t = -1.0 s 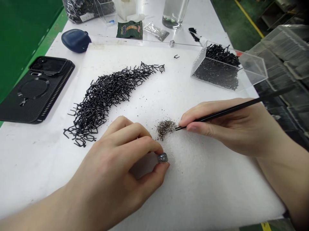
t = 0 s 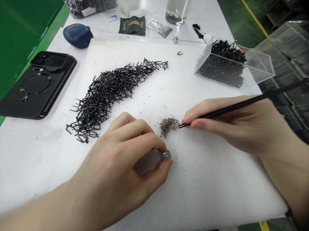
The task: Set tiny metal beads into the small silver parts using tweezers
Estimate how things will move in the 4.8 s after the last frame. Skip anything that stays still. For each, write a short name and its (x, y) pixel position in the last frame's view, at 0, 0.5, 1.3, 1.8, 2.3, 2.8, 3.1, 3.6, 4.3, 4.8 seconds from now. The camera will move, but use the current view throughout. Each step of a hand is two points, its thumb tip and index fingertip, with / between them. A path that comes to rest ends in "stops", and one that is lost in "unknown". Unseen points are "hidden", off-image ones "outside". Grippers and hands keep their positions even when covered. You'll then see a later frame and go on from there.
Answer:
black tweezers: (239, 105) (244, 102) (237, 132) (237, 131) (233, 129) (230, 132) (228, 133) (228, 126) (228, 126) (230, 127)
left hand: (165, 153)/(165, 157) (165, 152)/(167, 153) (167, 151)/(167, 154) (168, 153)/(168, 153) (171, 155)/(169, 155) (169, 154)/(166, 154) (168, 154)/(166, 155) (169, 155)/(171, 155) stops
right hand: (186, 126)/(185, 125) (190, 124)/(189, 123) (184, 155)/(179, 157) (186, 154)/(181, 157) (188, 150)/(183, 156) (188, 152)/(182, 157) (187, 154)/(183, 158) (184, 145)/(180, 150) (184, 148)/(178, 150) (187, 149)/(181, 154)

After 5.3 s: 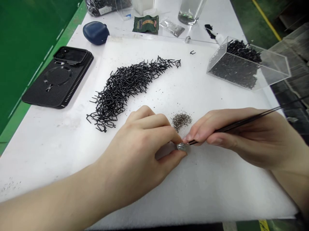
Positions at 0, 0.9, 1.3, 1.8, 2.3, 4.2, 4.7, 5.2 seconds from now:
black tweezers: (249, 119) (259, 106) (257, 108) (254, 119) (253, 119) (285, 97) (268, 116) (264, 116)
left hand: (182, 146)/(182, 147) (179, 143)/(184, 145) (180, 144)/(185, 144) (180, 144)/(187, 143) (181, 145)/(187, 144) (176, 147)/(180, 142) (182, 147)/(185, 146) (181, 150)/(183, 146)
right hand: (199, 141)/(195, 143) (202, 123)/(199, 122) (204, 126)/(203, 128) (202, 143)/(199, 143) (201, 140)/(200, 143) (236, 129)/(222, 130) (206, 144)/(201, 147) (205, 143)/(201, 145)

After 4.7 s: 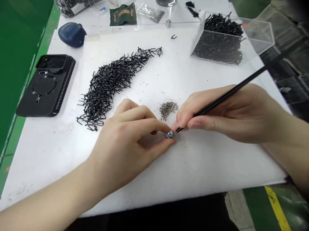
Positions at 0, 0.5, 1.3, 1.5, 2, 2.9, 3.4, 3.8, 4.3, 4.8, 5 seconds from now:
black tweezers: (234, 90) (232, 90) (230, 92) (231, 95) (228, 96) (226, 100) (226, 100) (225, 100) (247, 95) (204, 114) (204, 114)
left hand: (169, 135)/(171, 133) (168, 137)/(170, 133) (168, 136)/(171, 132) (168, 137)/(170, 134) (168, 136)/(171, 135) (169, 137)/(171, 135) (169, 137)/(171, 135) (169, 137)/(171, 135) (170, 139)/(170, 136) (172, 142)/(170, 135) (171, 141)/(172, 132)
right hand: (186, 128)/(181, 131) (185, 127)/(181, 129) (184, 125)/(182, 129) (185, 128)/(182, 132) (185, 129)/(181, 132) (185, 131)/(182, 133) (187, 133)/(182, 133) (186, 133)/(182, 132) (194, 96)/(193, 99) (218, 75)/(197, 79) (152, 90)/(137, 86)

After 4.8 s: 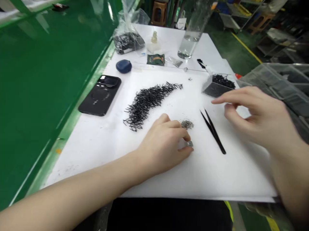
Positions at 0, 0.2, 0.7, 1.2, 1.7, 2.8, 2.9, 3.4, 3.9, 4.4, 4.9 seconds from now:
small silver metal block: (190, 144) (189, 144) (189, 145) (188, 144) (188, 144) (192, 139) (190, 133) (191, 122) (191, 119) stops
small black U-shaped piece: hidden hidden hidden (149, 97) (151, 98) (200, 109) (200, 109) (204, 114) (204, 119) (203, 118) (200, 119)
left hand: (191, 148)/(189, 143) (190, 148)/(190, 141) (191, 149)/(190, 144) (190, 148)/(189, 144) (190, 148)/(189, 143) (193, 142)/(193, 138) (191, 139)/(193, 133) (195, 131)/(201, 117) (196, 125)/(194, 115) stops
right hand: (226, 107)/(213, 107) (188, 109)/(179, 105) (143, 113)/(141, 114) (147, 100)/(150, 99) (150, 101)/(153, 97) (199, 109)/(203, 102) (200, 113)/(205, 107) (204, 121)/(211, 109) (203, 127)/(224, 94) (202, 125)/(216, 108) (200, 126)/(214, 117)

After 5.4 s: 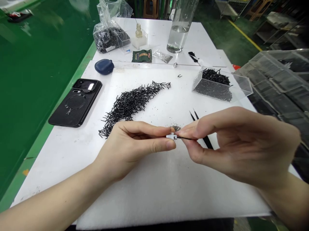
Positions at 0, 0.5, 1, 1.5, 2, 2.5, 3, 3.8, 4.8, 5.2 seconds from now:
small silver metal block: (172, 137) (172, 140) (172, 139) (171, 137) (172, 145) (172, 152) (173, 158) stops
small black U-shaped piece: (182, 137) (184, 142) (183, 139) (183, 138) (195, 117) (195, 118) (192, 119) (192, 122) (192, 123) (189, 126)
left hand: (177, 147)/(173, 133) (177, 148)/(171, 137) (180, 146)/(172, 134) (179, 148)/(171, 136) (181, 149)/(187, 145) (176, 160)/(177, 166) (176, 155)/(187, 128) (168, 148)/(197, 133) (163, 143)/(204, 134) (172, 148)/(197, 126)
right hand: (184, 141)/(192, 140) (186, 145)/(197, 154) (186, 143)/(195, 154) (187, 141)/(195, 153) (193, 121)/(210, 115) (192, 121)/(207, 116) (190, 123)/(207, 120) (189, 126)/(210, 121) (190, 128)/(213, 123) (186, 129)/(198, 119)

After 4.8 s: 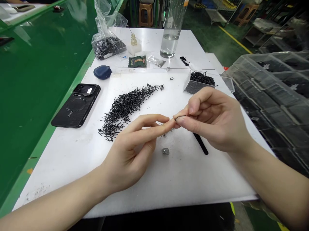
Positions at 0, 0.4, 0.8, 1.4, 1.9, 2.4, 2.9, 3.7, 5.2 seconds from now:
black tweezers: (197, 136) (197, 136) (197, 136) (197, 136) (197, 136) (231, 114) (207, 117) (198, 114) (198, 127)
small black U-shaped piece: (177, 117) (175, 120) (166, 130) (215, 69) hidden hidden hidden hidden hidden
left hand: (155, 137)/(185, 125) (162, 140)/(178, 117) (166, 139)/(173, 129) (165, 143)/(170, 134) (165, 150)/(175, 144) (164, 148)/(164, 148) (164, 148)/(164, 147) (165, 148)/(164, 150) (166, 147)/(166, 147)
right hand: (176, 122)/(193, 116) (172, 122)/(182, 114) (165, 136)/(173, 120) (212, 75)/(216, 70) (222, 87)/(222, 85) (199, 98)/(186, 102) (179, 128)/(172, 126) (175, 128)/(172, 128) (176, 142)/(173, 145)

